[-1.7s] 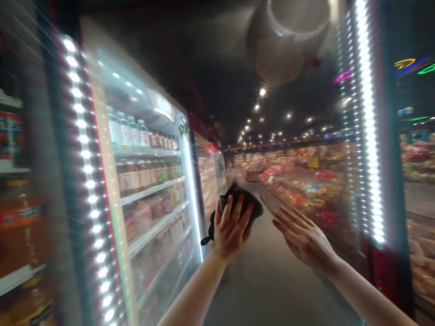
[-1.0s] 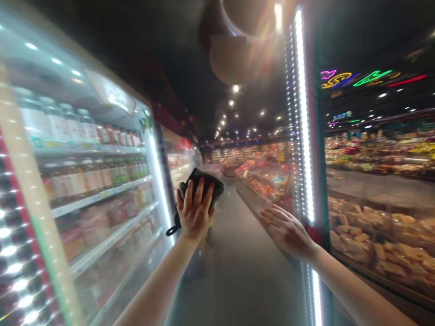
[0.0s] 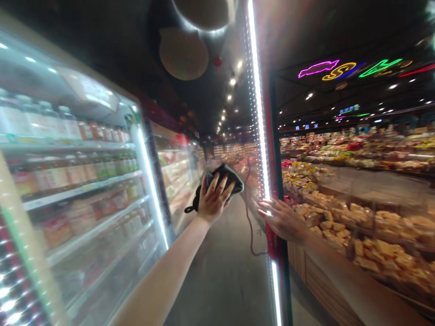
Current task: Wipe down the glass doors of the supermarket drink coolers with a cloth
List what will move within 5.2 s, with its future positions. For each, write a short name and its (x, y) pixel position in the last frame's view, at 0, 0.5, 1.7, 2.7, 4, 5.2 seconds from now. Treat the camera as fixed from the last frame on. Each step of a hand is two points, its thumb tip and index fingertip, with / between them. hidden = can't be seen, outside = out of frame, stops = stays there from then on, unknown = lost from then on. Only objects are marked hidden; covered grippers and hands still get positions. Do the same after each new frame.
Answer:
black cleaning cloth: (221, 184) (244, 178) (266, 191) (228, 212) (171, 203) (152, 243)
left hand: (229, 202)/(236, 188) (253, 197)/(260, 183) (278, 207)/(283, 191) (239, 220)/(243, 205) (187, 215)/(181, 197) (164, 245)/(162, 228)
right hand: (268, 218)/(257, 214) (278, 221)/(268, 218) (303, 222)/(290, 213) (273, 227)/(263, 214) (235, 241)/(231, 224) (187, 256)/(176, 240)

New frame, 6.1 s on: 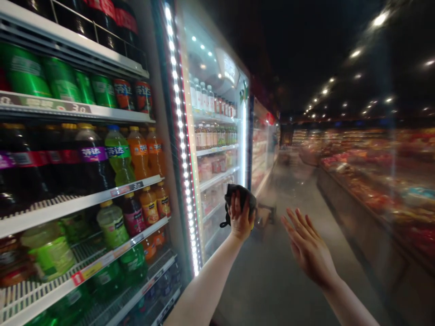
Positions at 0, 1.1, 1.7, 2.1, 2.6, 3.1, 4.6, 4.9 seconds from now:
black cleaning cloth: (240, 201) (209, 191) (200, 179) (197, 202) (187, 187) (192, 215) (231, 210) (255, 238)
left hand: (250, 207)/(247, 193) (218, 198)/(215, 187) (209, 189)/(205, 178) (197, 209)/(202, 203) (198, 192)/(194, 181) (198, 218)/(197, 208) (244, 222)/(241, 208) (264, 249)/(272, 242)
right hand: (292, 235)/(282, 217) (254, 227)/(244, 213) (240, 223)/(229, 209) (243, 224)/(232, 212) (242, 225)/(230, 211) (241, 225)/(229, 211) (296, 276)/(282, 257) (303, 285)/(286, 261)

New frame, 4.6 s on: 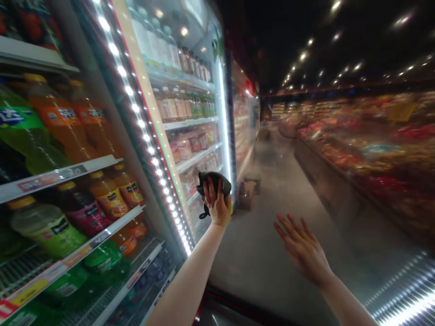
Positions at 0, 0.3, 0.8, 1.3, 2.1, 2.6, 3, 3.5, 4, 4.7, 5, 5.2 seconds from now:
black cleaning cloth: (214, 187) (244, 212) (257, 218) (287, 223) (321, 187) (358, 208) (383, 230) (386, 241) (363, 236) (355, 251) (329, 252) (311, 225)
left hand: (230, 198)/(225, 184) (253, 221)/(262, 213) (266, 224)/(280, 220) (295, 230)/(312, 227) (332, 208)/(350, 190) (362, 223)/(401, 220) (392, 243)/(429, 246) (399, 258)/(430, 262) (372, 253)/(399, 255) (368, 266)/(391, 265) (343, 260)/(365, 261) (321, 238)/(336, 232)
right hand: (287, 241)/(273, 225) (294, 247)/(278, 229) (314, 253)/(297, 235) (356, 263)/(333, 242) (384, 273)/(359, 249) (411, 285)/(385, 261) outside/(420, 282) outside outside (413, 280)/(411, 266) (396, 271)/(383, 258) (386, 273)/(377, 260)

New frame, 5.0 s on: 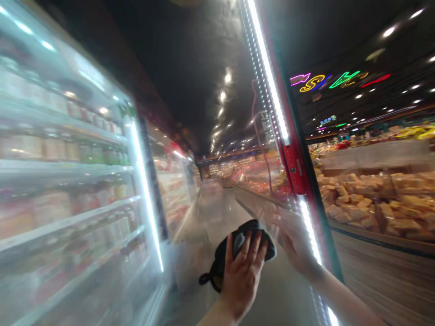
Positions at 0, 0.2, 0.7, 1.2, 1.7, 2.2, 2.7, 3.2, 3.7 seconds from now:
black cleaning cloth: (243, 251) (212, 223) (158, 252) (139, 268) (91, 277) (46, 298) outside outside outside
left hand: (259, 253)/(267, 235) (231, 238)/(232, 215) (184, 254)/(175, 235) (164, 268)/(152, 250) (119, 276)/(106, 256) (78, 289)/(61, 270) (46, 315)/(22, 301) (11, 316)/outside outside
right hand: (283, 226)/(268, 218) (275, 231)/(260, 219) (248, 261)/(233, 247) (211, 293)/(183, 290) (203, 300)/(178, 297) (167, 312)/(142, 308) (168, 317)/(147, 306) (159, 323)/(132, 323) outside

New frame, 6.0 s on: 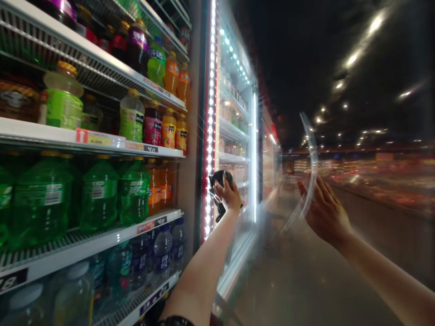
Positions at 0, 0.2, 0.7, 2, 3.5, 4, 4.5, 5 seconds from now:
black cleaning cloth: (222, 186) (246, 192) (264, 193) (280, 175) (343, 183) (366, 179) (392, 177) (427, 185)
left hand: (234, 184)/(227, 174) (254, 200)/(254, 186) (276, 201)/(276, 186) (297, 182)/(290, 165) (368, 198)/(374, 173) (391, 197)/(404, 170) (423, 199)/outside outside
right hand: (302, 202)/(300, 183) (301, 202)/(298, 182) (323, 212)/(310, 202) (360, 233)/(344, 224) outside/(416, 239) outside outside outside

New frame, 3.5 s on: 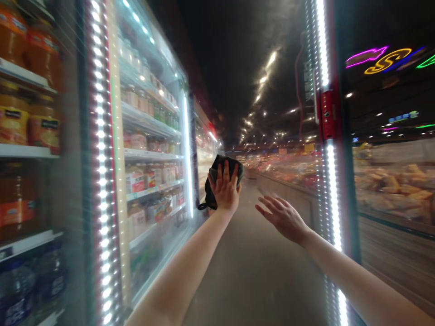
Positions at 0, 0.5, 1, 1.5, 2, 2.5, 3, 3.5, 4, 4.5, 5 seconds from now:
black cleaning cloth: (224, 177) (235, 173) (246, 170) (260, 173) (281, 179) (295, 177) (305, 190) (299, 200) (259, 215) (248, 226) (230, 232)
left hand: (237, 186)/(238, 168) (247, 183)/(250, 165) (259, 182)/(261, 164) (272, 186)/(279, 169) (291, 193)/(303, 178) (307, 193)/(320, 179) (318, 204)/(327, 189) (312, 221)/(324, 207) (273, 228)/(284, 213) (257, 235)/(266, 219) (240, 240)/(247, 224)
right hand: (270, 213)/(255, 207) (278, 214)/(265, 208) (289, 213)/(276, 207) (301, 214)/(287, 208) (322, 216)/(308, 208) (332, 218)/(320, 214) (344, 217)/(332, 214) (343, 226)/(330, 221) (332, 235)/(317, 230) (300, 233)/(286, 227) (282, 236)/(266, 224)

